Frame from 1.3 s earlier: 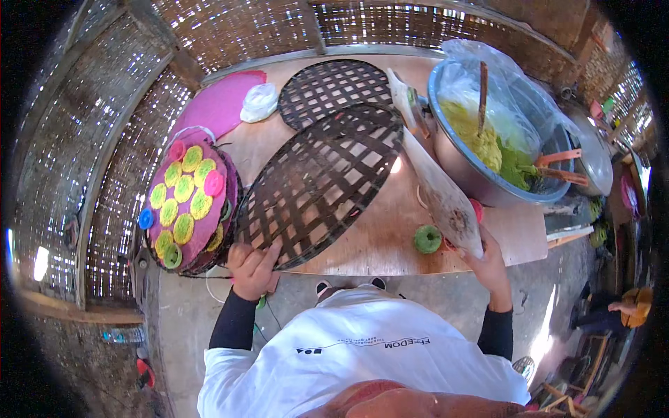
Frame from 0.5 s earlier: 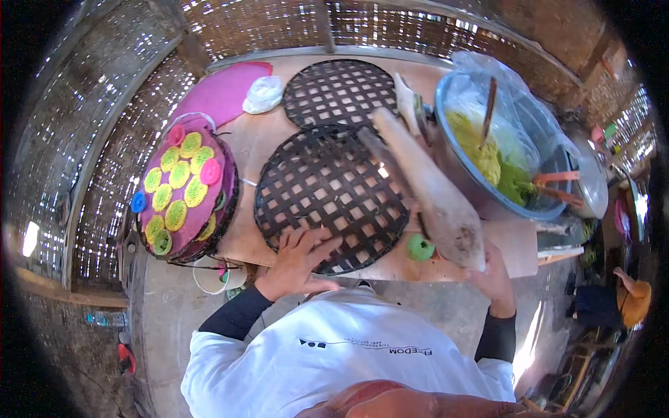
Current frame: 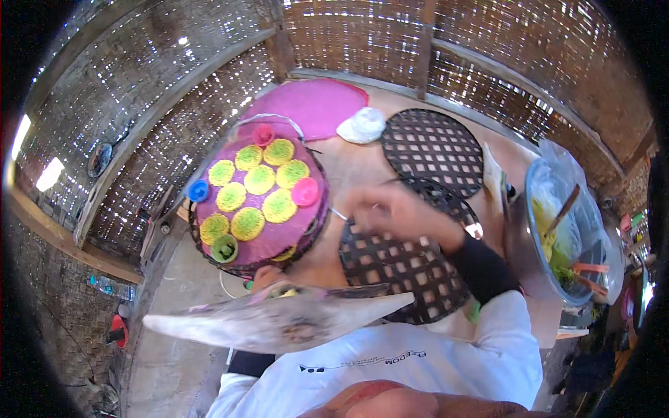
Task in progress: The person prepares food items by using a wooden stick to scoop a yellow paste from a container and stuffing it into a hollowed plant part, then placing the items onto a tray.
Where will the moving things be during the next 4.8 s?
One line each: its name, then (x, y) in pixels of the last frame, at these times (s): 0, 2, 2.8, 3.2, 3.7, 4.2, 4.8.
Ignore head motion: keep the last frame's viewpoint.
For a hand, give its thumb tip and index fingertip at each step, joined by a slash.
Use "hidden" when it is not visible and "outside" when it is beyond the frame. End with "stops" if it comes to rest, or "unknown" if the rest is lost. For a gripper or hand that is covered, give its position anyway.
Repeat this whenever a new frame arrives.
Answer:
wooden press handle with white plunger: (280, 323) (299, 309) (365, 242) (436, 232) (401, 262) (409, 265) (387, 258)
wooden press handle with hollow barrel: (287, 294) hidden (351, 264) (414, 264) (392, 277) (405, 285) (382, 276)
left hand: (298, 273)/(263, 235) (317, 313)/(300, 293) (380, 272)/(366, 247) (375, 263)/(391, 203) (319, 192)/(333, 209) (333, 202)/(345, 217) (314, 196)/(319, 208)
right hand: (359, 226)/(347, 206) (442, 300)/(440, 291) (438, 279)/(434, 266) (458, 308)/(441, 289) (433, 280)/(432, 295) (440, 284)/(446, 300) (412, 283)/(426, 280)

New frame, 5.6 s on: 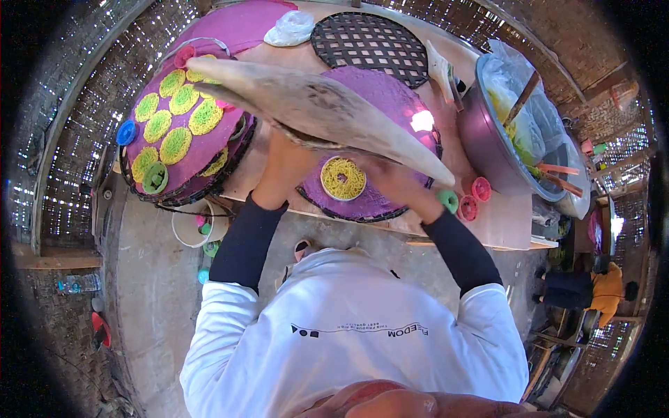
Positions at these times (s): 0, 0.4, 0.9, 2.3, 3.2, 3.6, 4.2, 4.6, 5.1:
wooden press handle with white plunger: (319, 108) (313, 119) (315, 119) (426, 185) (424, 135) (344, 67) (365, 93) (404, 113) (388, 63)
wooden press handle with hollow barrel: (308, 137) (303, 144) (301, 143) (390, 166) (331, 170) (267, 156) (344, 181) (392, 179) (400, 101)
white plastic ring mold: (343, 179) (340, 181) (343, 180) hidden (390, 177) stops
flat wooden scooping stick: (522, 98) (522, 98) (522, 98) (522, 98) (522, 98) (522, 98) (507, 71) (538, 140) (562, 163)
left hand: (344, 144)/(331, 114) (330, 146)/(318, 124) (329, 147)/(314, 122) (396, 188)/(416, 147) (387, 157)/(381, 123) (323, 96)/(283, 76) (362, 133)/(299, 116) (410, 134)/(369, 116) (403, 82)/(395, 69)
right hand: (361, 167)/(354, 152) (338, 191)/(326, 173) (342, 205)/(353, 156) (481, 83)/(467, 73) (503, 143)/(494, 143) (545, 164)/(549, 157) (505, 111)/(499, 102) (518, 147)/(523, 145) (563, 180)/(568, 181)

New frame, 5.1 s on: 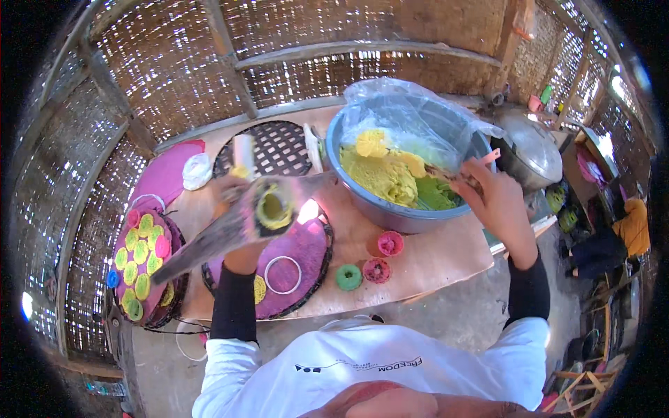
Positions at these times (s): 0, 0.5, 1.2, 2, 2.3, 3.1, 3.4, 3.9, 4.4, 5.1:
wooden press handle with white plunger: (243, 184) (248, 157) (202, 185) (218, 182) (215, 185) (208, 177) (210, 182) (213, 189) (254, 196) (248, 221)
wooden press handle with hollow barrel: (267, 209) (295, 183) (240, 185) (257, 193) (252, 198) (243, 192) (241, 188) (243, 237) (283, 302) (200, 270)
flat wooden scooping stick: (439, 173) (395, 201) (300, 229) (313, 210) (321, 241) (304, 203) (292, 234) (342, 193) (321, 141) (344, 178)
left hand: (256, 195)/(255, 183) (298, 190)/(282, 159) (200, 189)/(215, 164) (207, 203)/(238, 168) (250, 193)/(229, 183) (237, 189)/(223, 174) (241, 187)/(212, 177) (234, 219)/(216, 194) (272, 267)/(279, 257) (196, 244)/(208, 220)
right hand: (459, 188)/(470, 182) (366, 209)/(348, 188) (319, 251)/(305, 223) (343, 236)/(330, 213) (357, 261)/(342, 241) (350, 232)/(337, 207) (338, 247)/(323, 224) (375, 228)/(361, 210) (342, 129)/(342, 128) (365, 177)/(340, 171)

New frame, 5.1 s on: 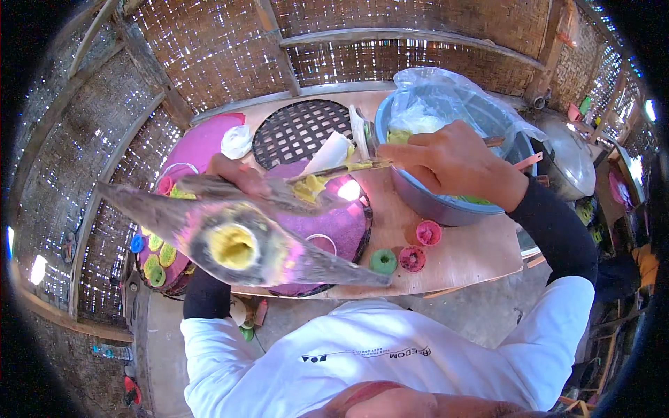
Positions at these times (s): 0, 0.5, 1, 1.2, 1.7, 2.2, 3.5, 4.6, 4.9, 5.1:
wooden press handle with white plunger: (293, 195) (302, 222) (297, 230) (297, 242) (350, 199) (249, 271) (371, 203) (297, 228) (301, 231) (316, 228)
wooden press handle with hollow barrel: (235, 245) (199, 198) (191, 201) (193, 218) (262, 228) (267, 244) (349, 224) (298, 248) (302, 250) (317, 247)
flat wooden scooping stick: (397, 160) (440, 165) (467, 157) (471, 164) stops
left hand: (235, 216)/(248, 192) (227, 194)/(227, 179) (218, 196)/(219, 182) (217, 213)/(218, 196) (283, 229)/(263, 212) (293, 294)/(288, 244) (248, 248)/(238, 241) (215, 215)/(226, 210) (221, 216)/(230, 217) (236, 216)/(244, 219)
right hand: (413, 162)/(389, 154) (452, 172)/(427, 166) (446, 161)/(449, 154) (350, 209)/(330, 215) (351, 204)/(342, 184) (295, 293)/(261, 231) (394, 259)/(368, 254) (340, 227)/(350, 245) (340, 229)/(354, 248) (349, 224)/(367, 243)

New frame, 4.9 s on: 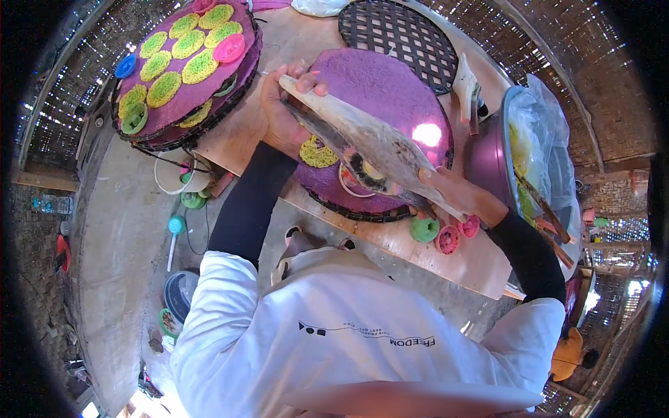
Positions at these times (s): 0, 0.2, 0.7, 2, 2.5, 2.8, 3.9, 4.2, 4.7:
wooden press handle with white plunger: (378, 146) (395, 153) (368, 137) (286, 104) (284, 114) (367, 172) (456, 75) (360, 33) (305, 89)
wooden press handle with hollow barrel: (366, 168) (382, 174) (362, 161) (276, 135) (275, 149) (312, 132) (295, 121) (240, 119) (232, 204)
white plastic ring mold: (361, 176) (361, 176) (361, 176) (361, 172) (408, 177) stops
flat wooden scooping stick: (540, 204) (540, 204) (540, 204) (540, 204) (540, 204) (540, 204) (540, 204) (533, 200) (541, 174)
left hand: (280, 68)/(293, 75) (298, 77)/(307, 87) (278, 63)/(289, 68) (294, 123)/(281, 108) (291, 126)/(261, 102) (394, 196)/(406, 156) (331, 66)/outside (287, 78)/(231, 46) (252, 127)/(207, 118)
right hand: (418, 171)/(407, 194) (429, 172)/(422, 198) (403, 168)/(408, 179) (355, 195)/(375, 144) (403, 187)/(429, 143) (508, 156)/(506, 121) (532, 171)/(525, 161) (523, 194)/(526, 194) (530, 172)/(525, 150)

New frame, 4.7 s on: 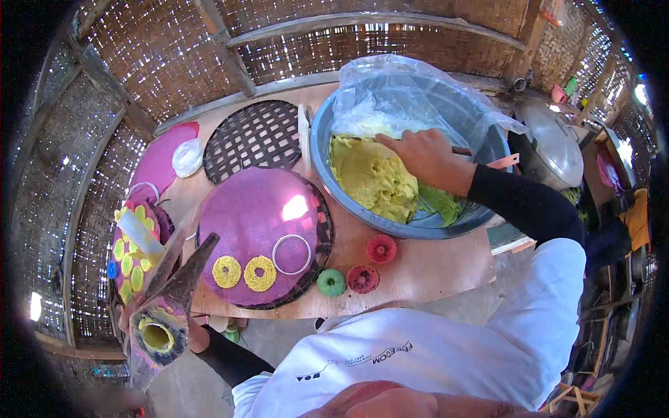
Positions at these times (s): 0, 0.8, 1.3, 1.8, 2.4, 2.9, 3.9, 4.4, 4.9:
wooden press handle with white plunger: (162, 266) (183, 256) (195, 235) (214, 220) (212, 199) (227, 173) (186, 178) (225, 266) (324, 249)
wooden press handle with hollow barrel: (160, 330) (171, 316) (179, 287) (196, 267) (214, 237) (273, 207) (207, 193) (137, 284) (185, 228)
flat wooden scooping stick: (408, 144) (447, 186) (450, 184) (454, 185) (452, 185) (379, 218) (337, 234) (421, 197) (403, 212)
left hand: (150, 297)/(133, 301) (170, 282)/(149, 283) (188, 259)/(164, 257) (157, 267)/(151, 254) (186, 212)/(208, 205) (281, 208)/(256, 191) (208, 191)/(186, 174) (151, 264)/(145, 245) (202, 222)/(202, 206)
right hand: (403, 152)/(381, 139) (413, 189)/(391, 182) (409, 184)/(389, 178) (392, 172)/(377, 165) (427, 188)/(416, 178) (377, 228)/(350, 204) (378, 256)/(368, 232) (377, 196)/(373, 177) (333, 232)/(296, 226)

